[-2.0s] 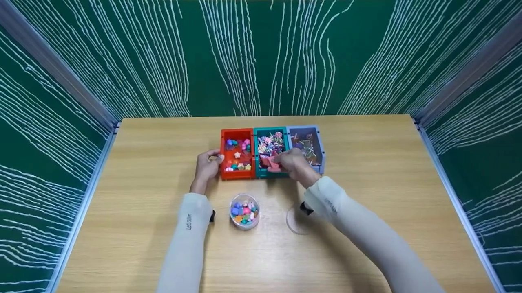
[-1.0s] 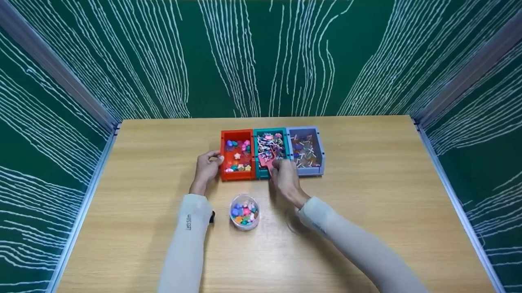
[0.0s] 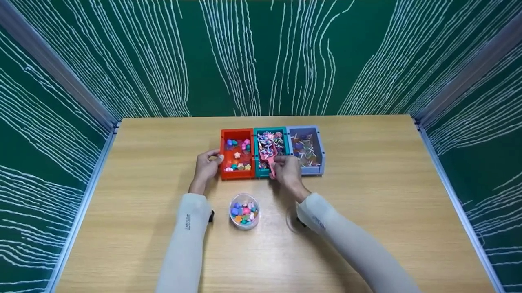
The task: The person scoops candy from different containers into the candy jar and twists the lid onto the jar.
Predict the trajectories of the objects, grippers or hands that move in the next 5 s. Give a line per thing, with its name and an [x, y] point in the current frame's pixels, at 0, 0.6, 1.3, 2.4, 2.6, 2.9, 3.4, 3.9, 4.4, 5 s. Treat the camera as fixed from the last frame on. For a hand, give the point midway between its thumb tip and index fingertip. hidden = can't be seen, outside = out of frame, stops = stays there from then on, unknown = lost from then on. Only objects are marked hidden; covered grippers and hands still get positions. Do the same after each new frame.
pink plastic scoop: [268, 155] [268, 158] [269, 160] [271, 160] [269, 165] [267, 175] [268, 201] [263, 208] [262, 206] [279, 169]
right hand: [284, 161] [280, 161] [283, 168] [288, 174] [290, 178] [290, 188] [295, 210] [288, 213] [288, 211] [295, 176]

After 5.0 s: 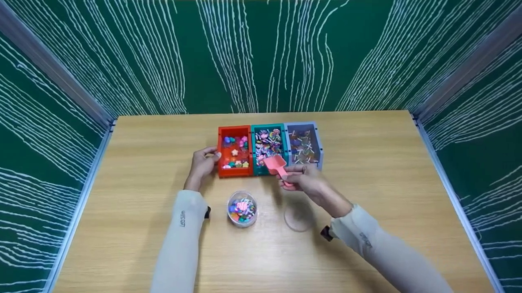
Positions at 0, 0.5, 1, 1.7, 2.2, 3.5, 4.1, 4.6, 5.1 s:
pink plastic scoop: [277, 166] [275, 167] [277, 166] [268, 163] [267, 166] [265, 162] [274, 159] [266, 162] [267, 159]
right hand: [293, 172] [288, 168] [290, 167] [280, 163] [281, 169] [277, 167] [290, 162] [278, 161] [278, 159]

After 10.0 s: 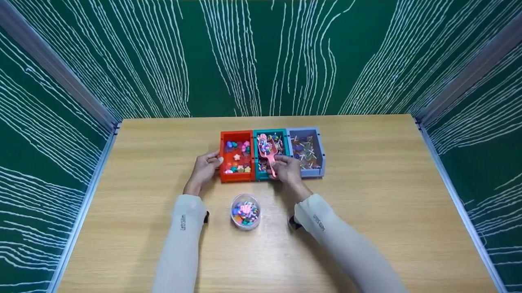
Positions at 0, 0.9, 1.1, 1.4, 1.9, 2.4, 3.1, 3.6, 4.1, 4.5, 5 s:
pink plastic scoop: [269, 153] [277, 157] [278, 161] [281, 169] [282, 189] [277, 208] [264, 214] [261, 212] [260, 210] [259, 206] [266, 187]
right hand: [283, 160] [295, 164] [297, 169] [300, 177] [303, 196] [302, 213] [288, 216] [281, 215] [279, 215] [278, 210] [287, 191]

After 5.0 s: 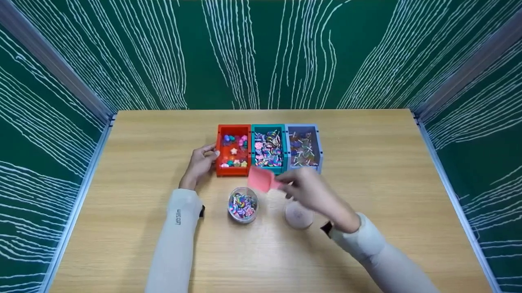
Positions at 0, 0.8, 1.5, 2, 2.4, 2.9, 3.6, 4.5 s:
pink plastic scoop: [263, 181] [273, 165] [263, 160] [263, 159] [263, 159] [267, 153] stops
right hand: [285, 185] [289, 168] [275, 163] [273, 163] [276, 165] [278, 160] [280, 160] [283, 160]

